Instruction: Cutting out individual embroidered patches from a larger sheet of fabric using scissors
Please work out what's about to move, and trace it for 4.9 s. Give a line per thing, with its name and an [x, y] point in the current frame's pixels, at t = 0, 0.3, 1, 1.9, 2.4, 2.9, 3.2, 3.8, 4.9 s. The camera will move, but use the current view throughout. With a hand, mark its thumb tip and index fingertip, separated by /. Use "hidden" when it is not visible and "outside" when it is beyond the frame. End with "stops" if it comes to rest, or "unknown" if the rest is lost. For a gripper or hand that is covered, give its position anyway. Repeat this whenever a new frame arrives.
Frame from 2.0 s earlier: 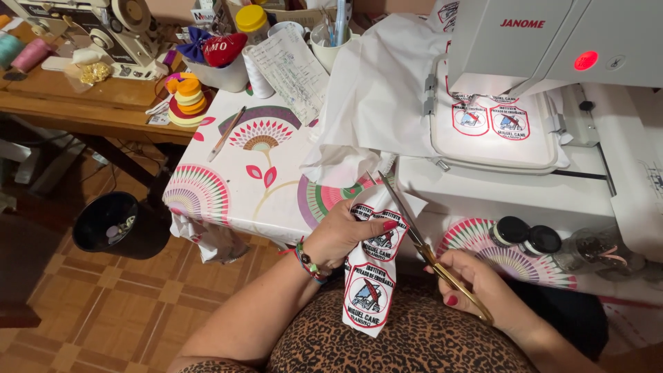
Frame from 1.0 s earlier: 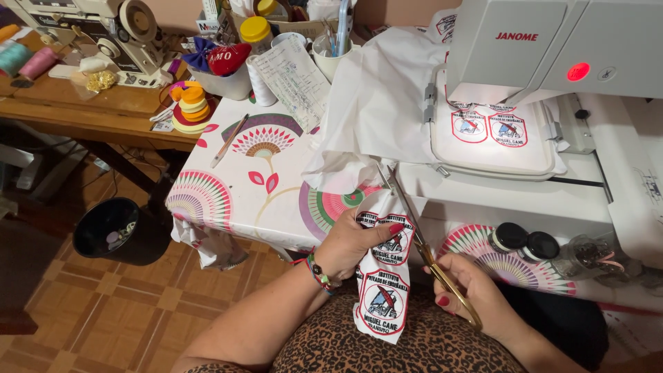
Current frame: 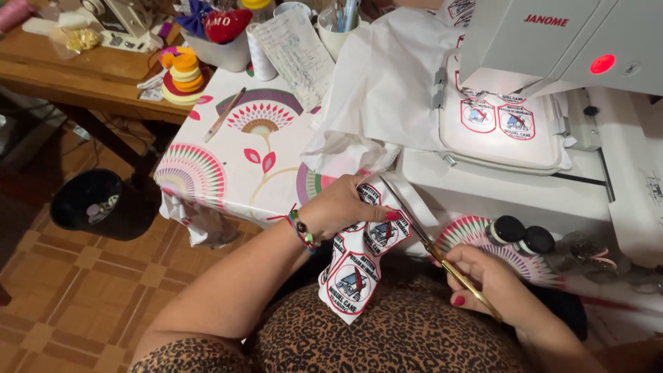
left hand: [395, 214]/[397, 198] [394, 214]/[390, 209] [392, 215]/[392, 205] [393, 217]/[395, 204] [399, 222]/[400, 208] [402, 227]/[401, 216] [392, 219]/[401, 207] [393, 220]/[392, 214] [397, 221]/[389, 223]
right hand: [450, 257]/[446, 270] [448, 285]/[441, 270] [446, 293]/[443, 273] [442, 297]/[442, 272] [438, 296]/[441, 272] [440, 296]/[441, 271] [448, 295]/[445, 269] [445, 301]/[448, 273] [444, 272]/[440, 269]

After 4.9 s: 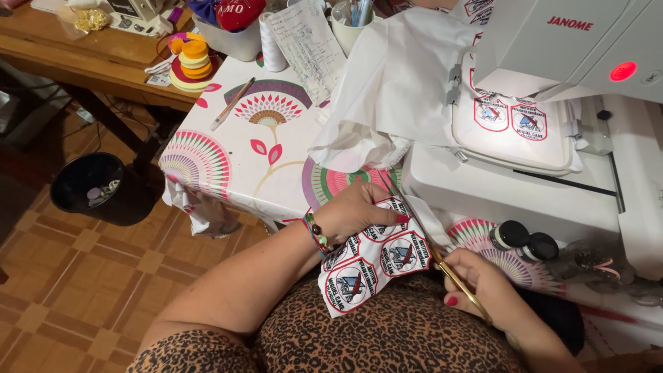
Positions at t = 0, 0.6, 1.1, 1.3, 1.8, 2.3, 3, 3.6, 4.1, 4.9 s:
gold-handled scissors: [435, 252] [432, 252] [433, 251] [433, 252] [432, 250] [433, 249] [432, 245] [431, 246] [427, 243] [423, 247]
fabric piece with four embroidered patches: [372, 255] [372, 254] [371, 254] [374, 255] [375, 254] [376, 254] [378, 257] [377, 257] [373, 250] [389, 272]
left hand: [406, 220]/[398, 222] [407, 219]/[404, 220] [407, 216]/[403, 217] [408, 217]/[403, 218] [408, 216]/[403, 216] [406, 215]/[405, 213] [403, 203]/[403, 217] [402, 204]/[404, 217] [394, 197]/[396, 211] [405, 256]/[409, 254]
right hand: [448, 275]/[444, 271] [439, 294]/[438, 275] [436, 292]/[439, 274] [433, 288]/[436, 271] [434, 287]/[434, 269] [433, 288]/[437, 271] [436, 276]/[433, 263] [429, 279]/[432, 263] [421, 272]/[426, 258] [414, 282]/[427, 245]

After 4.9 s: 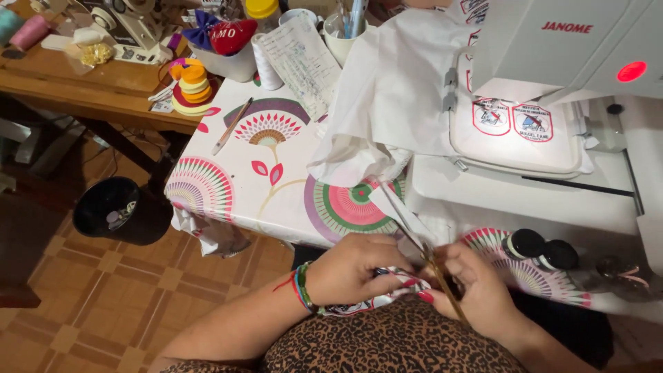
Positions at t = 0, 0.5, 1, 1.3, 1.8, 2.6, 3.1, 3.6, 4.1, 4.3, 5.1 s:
gold-handled scissors: [429, 259] [506, 262] [474, 237] [411, 201] [422, 153] [401, 244] [402, 200] [400, 173] [384, 173] [373, 185] [416, 245]
fabric piece with four embroidered patches: [394, 290] [433, 286] [414, 273] [381, 265] [352, 207] [278, 201] [326, 231] [343, 242] [356, 235] [374, 247] [367, 262]
white fabric scrap strip: [399, 212] [415, 243] [265, 156] [262, 139] stops
left hand: [404, 279]/[410, 275] [407, 262]/[414, 235] [261, 170]/[265, 172] [298, 163]/[306, 141] [335, 303]/[354, 263] [278, 214]/[289, 187] [317, 244]/[330, 229] [332, 250]/[344, 246] [332, 227]/[320, 159] [365, 252]/[362, 202] [358, 243]/[367, 238]
right hand: [422, 296]/[433, 257] [478, 309]/[489, 258] [457, 284]/[462, 242] [419, 255]/[420, 212] [394, 210]/[411, 175] [411, 295]/[406, 262] [394, 250]/[398, 214] [389, 222]/[399, 188] [382, 222]/[395, 189] [374, 234]/[384, 197] [433, 295]/[434, 248]

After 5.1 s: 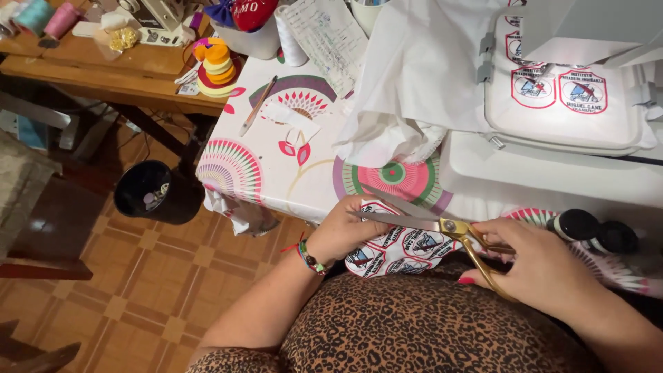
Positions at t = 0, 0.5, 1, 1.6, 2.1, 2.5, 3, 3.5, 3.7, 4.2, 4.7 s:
gold-handled scissors: [450, 227] [443, 231] [444, 234] [446, 236] [451, 246] [446, 243] [447, 242] [445, 242] [444, 241] [450, 205] [455, 158]
fabric piece with four embroidered patches: [399, 243] [396, 246] [398, 247] [397, 244] [390, 246] [388, 247] [388, 247] [388, 251] [389, 251] [386, 249] [403, 233]
left hand: [390, 224]/[398, 219] [395, 226]/[395, 228] [396, 230]/[403, 214] [393, 217]/[404, 209] [391, 211]/[382, 225] [391, 213]/[392, 221] [390, 212]/[398, 213] [398, 220]/[399, 231] [398, 216]/[396, 229] [403, 219]/[391, 211] [367, 255]/[386, 215]
right hand: [468, 278]/[470, 230] [460, 284]/[464, 234] [456, 287]/[462, 238] [458, 288]/[465, 248] [462, 286]/[458, 257] [458, 285]/[456, 257] [460, 288]/[457, 258] [457, 286]/[453, 257] [455, 283]/[453, 257] [462, 257]/[459, 217] [429, 204]/[443, 176]

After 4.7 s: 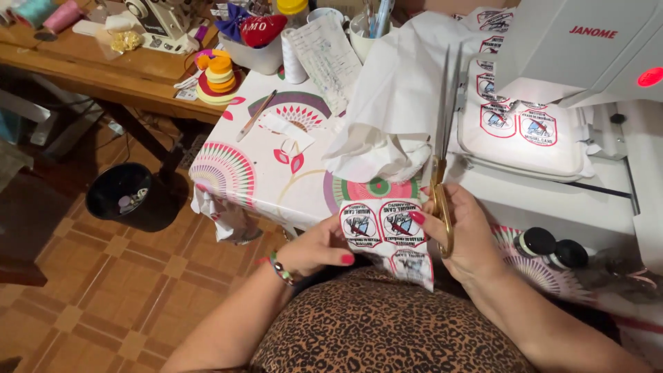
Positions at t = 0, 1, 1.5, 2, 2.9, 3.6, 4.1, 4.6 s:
gold-handled scissors: [438, 174] [431, 154] [398, 198] [385, 235] stops
fabric piece with four embroidered patches: [390, 238] [379, 197] [315, 172] [294, 160] [315, 176] [326, 181] stops
left hand: [356, 254]/[375, 221] [405, 289]/[396, 265] [333, 198]/[335, 174] [321, 180]/[321, 164] [330, 198]/[334, 183] [341, 205]/[346, 186] stops
right hand: [414, 213]/[427, 190] [399, 197]/[408, 172] [387, 239]/[392, 215] [402, 269]/[390, 256] [401, 276]/[397, 258] [400, 273]/[399, 256] [399, 272]/[395, 256] [399, 272]/[394, 258]

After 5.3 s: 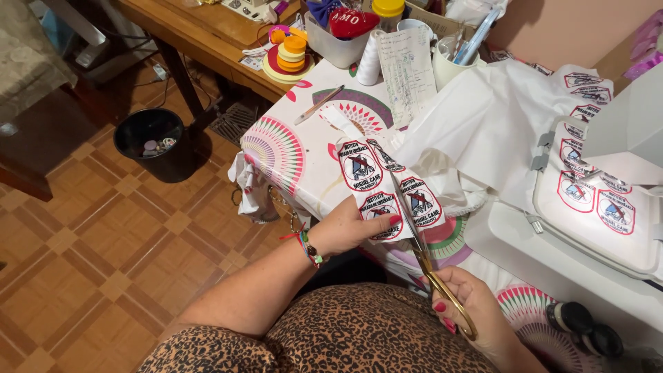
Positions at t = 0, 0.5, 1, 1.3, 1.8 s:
fabric piece with four embroidered patches: [388, 191] [388, 192] [400, 206] stops
left hand: [394, 219]/[400, 206] [390, 204]/[393, 189] [403, 219]/[408, 211] [402, 220]/[409, 213] [401, 224]/[409, 217]

